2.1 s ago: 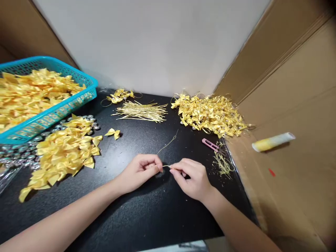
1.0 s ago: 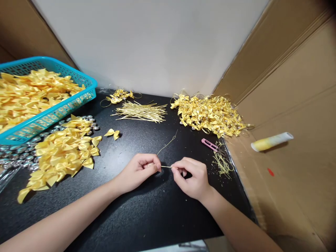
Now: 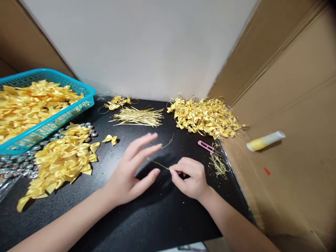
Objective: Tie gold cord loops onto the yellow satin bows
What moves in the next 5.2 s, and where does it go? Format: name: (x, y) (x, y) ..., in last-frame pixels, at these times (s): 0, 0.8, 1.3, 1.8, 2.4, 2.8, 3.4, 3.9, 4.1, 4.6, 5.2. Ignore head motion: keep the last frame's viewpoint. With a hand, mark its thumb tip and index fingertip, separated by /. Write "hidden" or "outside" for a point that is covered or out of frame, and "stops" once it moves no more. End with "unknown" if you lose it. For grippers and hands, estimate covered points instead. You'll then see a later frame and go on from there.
gold cord threaded on a needle: (156, 163) (158, 150) stops
pink thread snips: (207, 147) (207, 147) (205, 144) (238, 140) (207, 174) (196, 164) (196, 168) (197, 168) (196, 167) (200, 166) (248, 167)
left hand: (156, 168)/(162, 149) (186, 158)/(179, 166) (186, 159)/(186, 169) (187, 159)/(190, 167) (187, 158)/(189, 166) (186, 158)/(188, 166) (188, 160)/(189, 168) (188, 159)/(189, 168) (188, 160)/(189, 168) (188, 159)/(189, 168) (188, 166)/(189, 173)
right hand: (174, 169)/(170, 175) (195, 156)/(193, 160) (203, 146)/(205, 146) (238, 136)/(241, 136) (199, 167)/(197, 163) (203, 168)/(198, 165) (205, 167)/(195, 170) (204, 167)/(195, 169) (204, 167)/(195, 169) (207, 167)/(197, 168) (241, 165)/(243, 162)

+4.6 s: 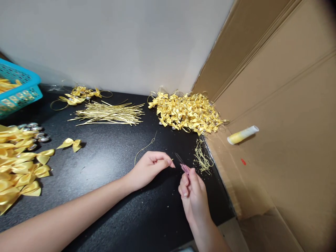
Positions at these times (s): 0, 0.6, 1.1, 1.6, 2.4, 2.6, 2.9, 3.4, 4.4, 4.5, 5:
gold cord threaded on a needle: (137, 153) (137, 154) (140, 150) (147, 162) (155, 177) (148, 203) (145, 204) (148, 199) (149, 198) (148, 199) (146, 200)
pink thread snips: (184, 167) (228, 161) (226, 161) (226, 164) stops
yellow satin bow: (71, 144) (71, 144) (71, 144) (71, 144) (71, 144) (71, 144) (71, 144) (89, 152) (136, 162) (138, 161) (139, 165)
left hand: (171, 161)/(173, 170) (172, 169)/(173, 176) (154, 123)/(161, 133) (197, 210)/(197, 228) outside (120, 220)/(136, 185) (88, 147)/(70, 151) (86, 152)/(75, 147) (134, 166)/(136, 169) (135, 162)/(138, 166) (139, 168)/(139, 160)
right hand: (192, 168)/(182, 169) (223, 160)/(224, 156) (223, 159)/(221, 157) (161, 150)/(139, 165) (187, 139)/(176, 131) (168, 162)/(166, 166) (143, 185)/(145, 190) (152, 164)/(156, 179) (154, 159)/(158, 173) (152, 161)/(154, 175) (146, 162)/(139, 170)

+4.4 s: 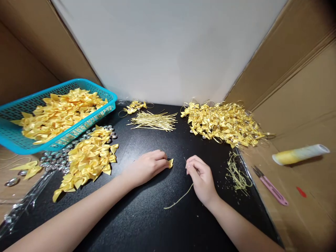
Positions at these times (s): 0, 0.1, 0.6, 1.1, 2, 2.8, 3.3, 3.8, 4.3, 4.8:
gold cord threaded on a needle: (182, 198) (181, 199) (180, 199) (180, 199) (177, 201) stops
yellow satin bow: (170, 163) (172, 162) (174, 166) (172, 164) (172, 172) (172, 173) (173, 175) (172, 175) (174, 177) (176, 171)
left hand: (169, 166)/(170, 169) (171, 163)/(172, 167) (175, 169)/(174, 161) (172, 167)/(167, 159) (170, 176)/(173, 166) (170, 177)/(173, 168) (170, 178)/(173, 170) (170, 178)/(172, 172) (172, 180)/(174, 174) (175, 177)/(177, 167)
right hand: (187, 163)/(190, 178) (185, 164)/(187, 178) (180, 164)/(175, 170) (185, 166)/(182, 178) (178, 175)/(177, 185) (178, 175)/(178, 186) (176, 175)/(177, 188) (175, 176)/(173, 186) (174, 178)/(174, 189) (177, 172)/(174, 171)

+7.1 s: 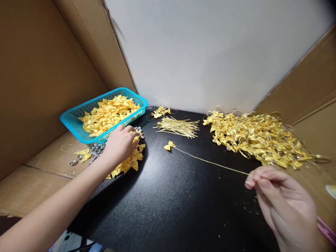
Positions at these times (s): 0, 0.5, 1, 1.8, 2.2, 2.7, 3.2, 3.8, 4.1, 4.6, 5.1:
gold cord threaded on a needle: (211, 162) (201, 175) (190, 161) (191, 163) (191, 164) (191, 164) (192, 165) (171, 154) (162, 147) (180, 166) (208, 173)
yellow satin bow: (170, 146) (170, 146) (170, 146) (170, 146) (170, 146) (170, 146) (170, 146) (195, 181) (202, 186) (204, 179) (219, 196)
left hand: (139, 141)/(141, 139) (155, 139)/(154, 142) (200, 174)/(202, 173) (200, 177)/(201, 175) (200, 180)/(201, 177) (201, 181)/(202, 180) (201, 182)/(201, 182) (146, 123)/(149, 127) (123, 117)/(120, 116) (167, 127)/(166, 130) (255, 182)/(255, 188)
right hand: (257, 180)/(262, 180) (228, 178)/(227, 182) (206, 183)/(207, 188) (205, 183)/(206, 188) (204, 183)/(207, 188) (203, 185)/(205, 189) (198, 188)/(203, 187) (197, 180)/(199, 176) (195, 180)/(196, 176) (198, 180)/(198, 168) (241, 187)/(227, 189)

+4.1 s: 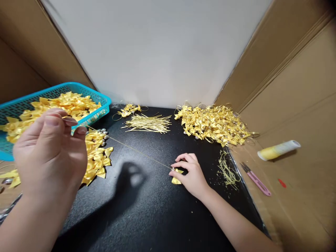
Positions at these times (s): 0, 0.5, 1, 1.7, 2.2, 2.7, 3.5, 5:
gold cord threaded on a needle: (129, 147) (149, 162) (175, 162) (211, 163) (213, 169) (201, 169) (200, 170) hidden
yellow satin bow: (177, 176) (177, 169) (183, 180) (176, 171) (179, 172) (176, 172) (177, 170) (175, 163)
left hand: (63, 118)/(59, 118) (123, 124)/(122, 127) (206, 160)/(207, 165) (178, 177)/(179, 170) (178, 174)/(178, 170) (175, 173)/(174, 171) (175, 168)/(174, 171) (172, 166)/(172, 166)
right hand: (170, 173)/(170, 169) (172, 171)/(171, 161) (198, 167)/(190, 172) (291, 142)/(283, 136) (295, 157)/(292, 158) (227, 155)/(224, 154) (218, 154)/(215, 155) (183, 167)/(189, 176)

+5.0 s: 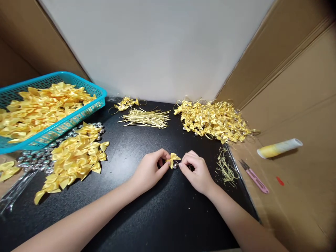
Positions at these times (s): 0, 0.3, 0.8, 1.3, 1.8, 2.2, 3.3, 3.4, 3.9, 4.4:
left hand: (170, 162)/(170, 162) (174, 168)/(172, 167) (176, 168)/(173, 162) (175, 165)/(171, 169) (175, 166)/(171, 169) (175, 167)/(171, 169) (172, 169)/(172, 173) (172, 169)/(173, 173) (172, 166)/(170, 170) (172, 168)/(172, 173)
right hand: (181, 163)/(187, 172) (180, 166)/(187, 174) (181, 167)/(186, 177) (181, 169)/(186, 178) (180, 169)/(186, 178) (180, 169)/(185, 178) (180, 169)/(181, 178) (180, 170)/(179, 178) (178, 170)/(180, 164) (176, 166)/(174, 167)

